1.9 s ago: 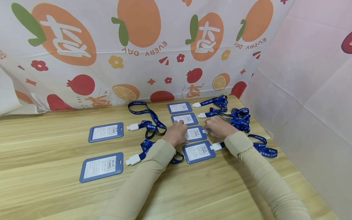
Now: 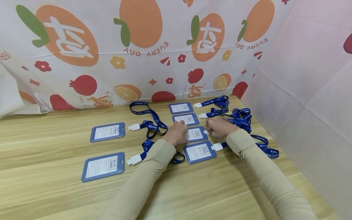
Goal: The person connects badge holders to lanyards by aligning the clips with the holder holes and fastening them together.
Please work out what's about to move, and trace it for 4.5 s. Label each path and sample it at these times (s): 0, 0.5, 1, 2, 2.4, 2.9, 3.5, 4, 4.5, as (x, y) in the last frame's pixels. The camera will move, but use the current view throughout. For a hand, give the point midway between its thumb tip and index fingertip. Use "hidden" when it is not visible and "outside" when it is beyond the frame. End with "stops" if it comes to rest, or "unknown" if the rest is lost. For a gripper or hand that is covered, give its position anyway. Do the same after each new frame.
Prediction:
left hand: (179, 139) (179, 139) (179, 139) (179, 136) (178, 131) (177, 128) (176, 123) (175, 122) (174, 121)
right hand: (203, 132) (199, 131) (200, 132) (198, 131) (199, 127) (197, 124) (198, 123) (198, 121) (197, 120)

